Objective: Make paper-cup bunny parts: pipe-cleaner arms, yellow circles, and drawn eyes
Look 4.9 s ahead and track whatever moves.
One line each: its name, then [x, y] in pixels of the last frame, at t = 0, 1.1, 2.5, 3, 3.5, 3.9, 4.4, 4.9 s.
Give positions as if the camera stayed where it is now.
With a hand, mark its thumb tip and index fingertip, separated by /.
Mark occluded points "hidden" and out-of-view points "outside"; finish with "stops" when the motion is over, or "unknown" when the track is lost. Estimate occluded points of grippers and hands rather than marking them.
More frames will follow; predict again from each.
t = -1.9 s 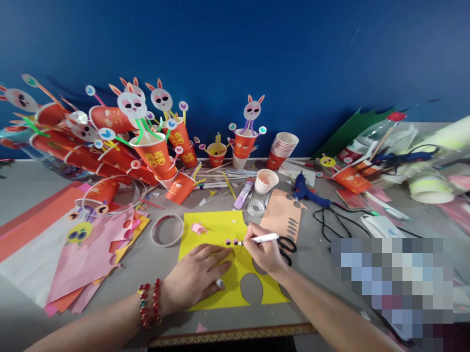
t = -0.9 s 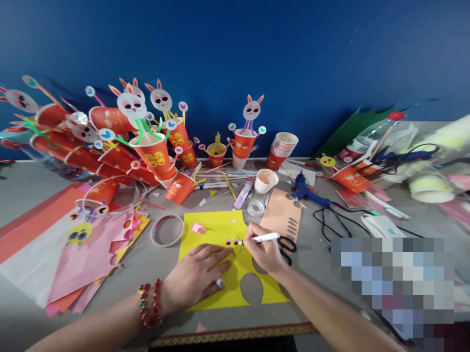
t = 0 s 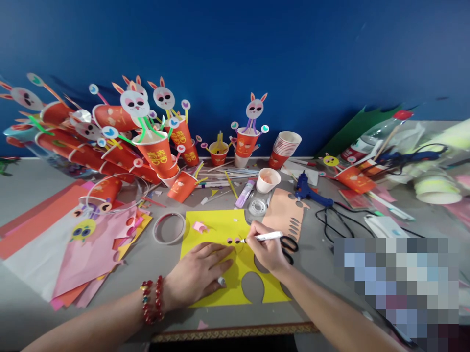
right hand: [249, 236]/[255, 244] [249, 235]/[256, 244] [246, 237]/[252, 245] [247, 237]/[253, 245] [248, 236]/[254, 244] [248, 236]/[254, 244] [249, 235]/[255, 243] [249, 225]/[251, 225]

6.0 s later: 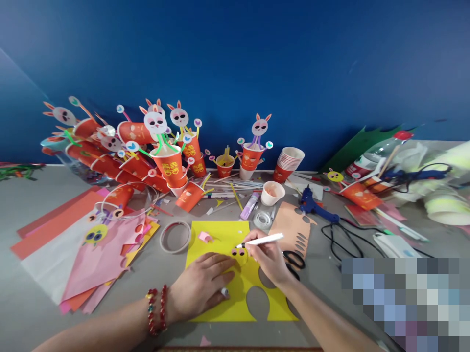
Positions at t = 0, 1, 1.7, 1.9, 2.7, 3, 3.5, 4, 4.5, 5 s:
white marker with black tip: [261, 241] [247, 288] [253, 292] [255, 279] [229, 222] [223, 209] stops
white marker cap: [225, 292] [220, 286] [223, 299] [227, 289] hidden hidden [209, 214] stops
thin black gel pen: hidden hidden hidden hidden hidden [314, 194] [252, 246] [258, 249] [262, 240] [258, 241]
left hand: [230, 294]/[237, 278] [226, 284]/[228, 284] [238, 316]/[224, 305] [243, 293]/[225, 289] [209, 215]/[214, 206] [219, 229]/[222, 213] [235, 256]/[230, 256] [244, 276]/[231, 263] [231, 290]/[239, 277] [231, 295]/[241, 274]
right hand: [246, 242]/[246, 247] [229, 288]/[232, 293] [245, 279]/[247, 300] unknown

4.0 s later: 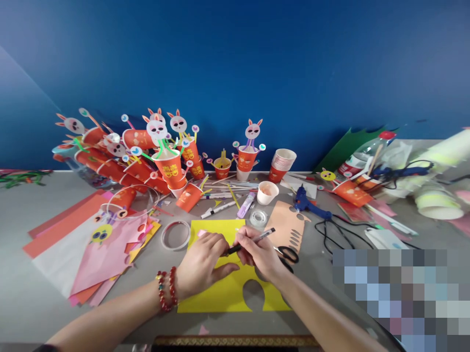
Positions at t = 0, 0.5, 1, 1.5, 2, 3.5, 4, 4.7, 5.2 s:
thin black gel pen: [251, 242] [255, 234] [253, 236] [250, 237] [251, 237] [253, 236] [253, 236] [259, 235] [259, 234]
left hand: [238, 266]/[226, 256] [227, 282]/[235, 269] [228, 287]/[237, 267] stops
right hand: [237, 232]/[238, 246] [238, 234]/[241, 235] [237, 239]/[243, 242] [237, 238]/[242, 243] [237, 238]/[240, 243] [239, 237]/[245, 241] [240, 237]/[246, 241] stops

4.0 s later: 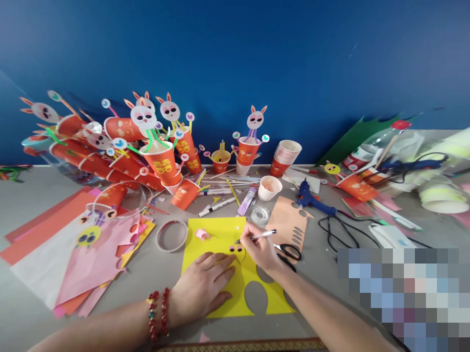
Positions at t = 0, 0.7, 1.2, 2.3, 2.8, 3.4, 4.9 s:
thin black gel pen: [256, 237] [262, 236] [262, 235] [260, 235] [260, 235] [261, 235] [267, 234]
right hand: [242, 237]/[248, 243] [246, 236]/[253, 243] [246, 238]/[251, 242] [246, 238]/[251, 243] [246, 238]/[253, 243] [247, 237]/[254, 242] [251, 235]/[258, 242]

